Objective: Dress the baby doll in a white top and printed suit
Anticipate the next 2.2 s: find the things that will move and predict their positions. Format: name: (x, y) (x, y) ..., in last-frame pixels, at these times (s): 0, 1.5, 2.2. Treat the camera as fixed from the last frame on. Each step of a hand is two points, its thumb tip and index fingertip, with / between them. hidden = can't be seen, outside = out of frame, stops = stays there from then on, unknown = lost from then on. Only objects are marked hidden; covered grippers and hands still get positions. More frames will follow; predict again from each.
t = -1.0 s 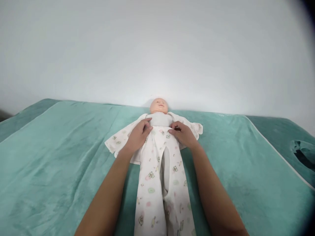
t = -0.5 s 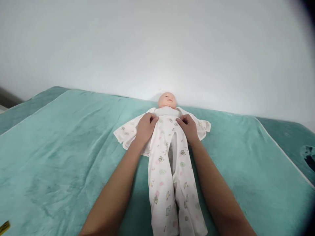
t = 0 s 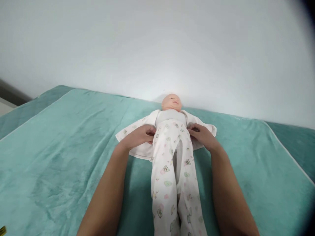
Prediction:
left hand: (155, 140)/(159, 137) (159, 129)/(155, 130) (155, 128)/(155, 128)
right hand: (186, 130)/(189, 133) (183, 132)/(189, 133) (186, 127)/(185, 125)

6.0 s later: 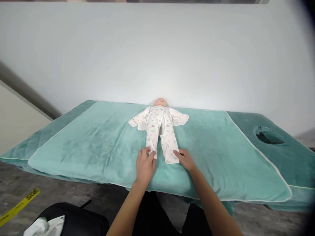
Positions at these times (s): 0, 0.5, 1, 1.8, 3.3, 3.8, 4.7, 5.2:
baby doll: (160, 103) (160, 103) (158, 102) (160, 106) (160, 110) stops
white printed baby top: (145, 116) (145, 116) (145, 116) (145, 120) (149, 122) (165, 122) (157, 122) (159, 124)
white printed baby pants: (160, 133) (161, 133) (160, 133) (162, 144) stops
left hand: (153, 157)/(156, 154) (142, 136)/(145, 133) (152, 129)/(154, 125) (153, 134)/(156, 133) (141, 128)/(139, 122) (161, 129)/(164, 129) (156, 116)/(157, 114) (159, 114)/(161, 114)
right hand: (175, 151)/(176, 158) (175, 132)/(173, 127) (168, 126)/(166, 124) (177, 136)/(176, 133) (189, 134)/(190, 132) (187, 134)/(185, 132) (166, 123)/(171, 125) (162, 112)/(164, 115)

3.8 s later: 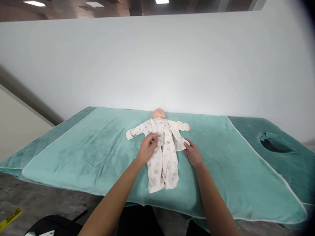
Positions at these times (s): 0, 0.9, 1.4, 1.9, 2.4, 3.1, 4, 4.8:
white printed baby top: (161, 130) (153, 130) (156, 132) (156, 134) (156, 133) (155, 133) (155, 132) (157, 131)
left hand: (156, 138)/(160, 137) (153, 123)/(154, 121) (157, 121)/(158, 121) (155, 118)/(155, 117) (158, 118)/(158, 117) (157, 118)/(158, 119) (154, 124)/(155, 126) (158, 122)/(159, 124)
right hand: (185, 143)/(184, 139) (162, 132)/(167, 134) (158, 120)/(161, 123) (157, 121)/(159, 122) (159, 118)/(160, 119) (158, 124)/(154, 121) (158, 127)/(159, 129) (161, 122)/(161, 124)

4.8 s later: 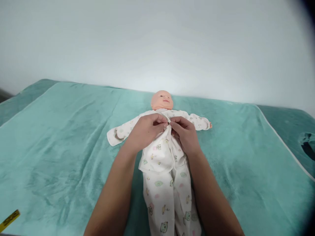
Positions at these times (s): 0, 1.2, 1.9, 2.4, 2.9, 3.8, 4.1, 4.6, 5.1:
white printed baby top: (164, 140) (165, 141) (165, 140) (164, 141) (165, 141) (166, 141) (167, 137) (167, 133) (167, 133)
left hand: (167, 124)/(168, 126) (165, 128)/(167, 121) (166, 127)/(164, 120) (166, 123)/(166, 119) (168, 123)/(165, 117) (165, 130)/(164, 124) (162, 146)/(165, 146) (167, 147)/(167, 147) (169, 148)/(170, 146)
right hand: (171, 123)/(171, 125) (170, 121)/(172, 123) (169, 125)/(169, 123) (164, 128)/(166, 122) (168, 125)/(168, 120) (167, 125)/(171, 126) (165, 158)/(172, 156) (171, 145)/(171, 148) (172, 150)/(172, 149)

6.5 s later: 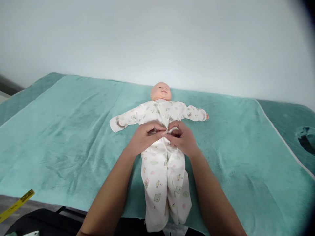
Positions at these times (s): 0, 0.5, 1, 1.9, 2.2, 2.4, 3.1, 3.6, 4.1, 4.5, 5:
white printed baby top: (164, 119) (164, 118) (164, 118) (164, 123) (162, 124) (162, 124) (161, 123) (162, 125) (160, 125) stops
left hand: (166, 134)/(166, 133) (163, 131)/(163, 128) (163, 130)/(163, 129) (151, 121)/(155, 118) (139, 118)/(142, 115) (118, 123)/(116, 120) (104, 117)/(103, 115) (95, 110)/(91, 111) (130, 109)/(130, 104) (158, 104)/(157, 106) (161, 101)/(161, 102)
right hand: (164, 136)/(169, 132) (165, 133)/(169, 132) (165, 133)/(169, 131) (178, 123)/(178, 120) unknown

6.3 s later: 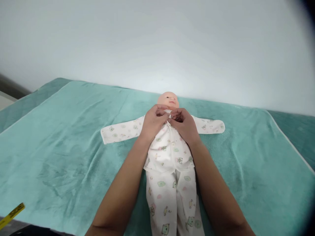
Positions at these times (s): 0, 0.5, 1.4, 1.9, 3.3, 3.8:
white printed baby top: (169, 141) (169, 141) (169, 141) (171, 140) (182, 155) (182, 155)
white printed baby pants: (173, 199) (173, 199) (173, 199) (173, 199) (173, 199) (178, 213)
left hand: (169, 115)/(168, 109) (169, 117)/(166, 112) (169, 117)/(171, 114) (166, 115)/(171, 114) (157, 227)/(156, 203) outside
right hand: (169, 120)/(172, 114) (170, 119)/(172, 113) (172, 118)/(171, 115) (173, 117)/(174, 112) outside/(207, 231) outside

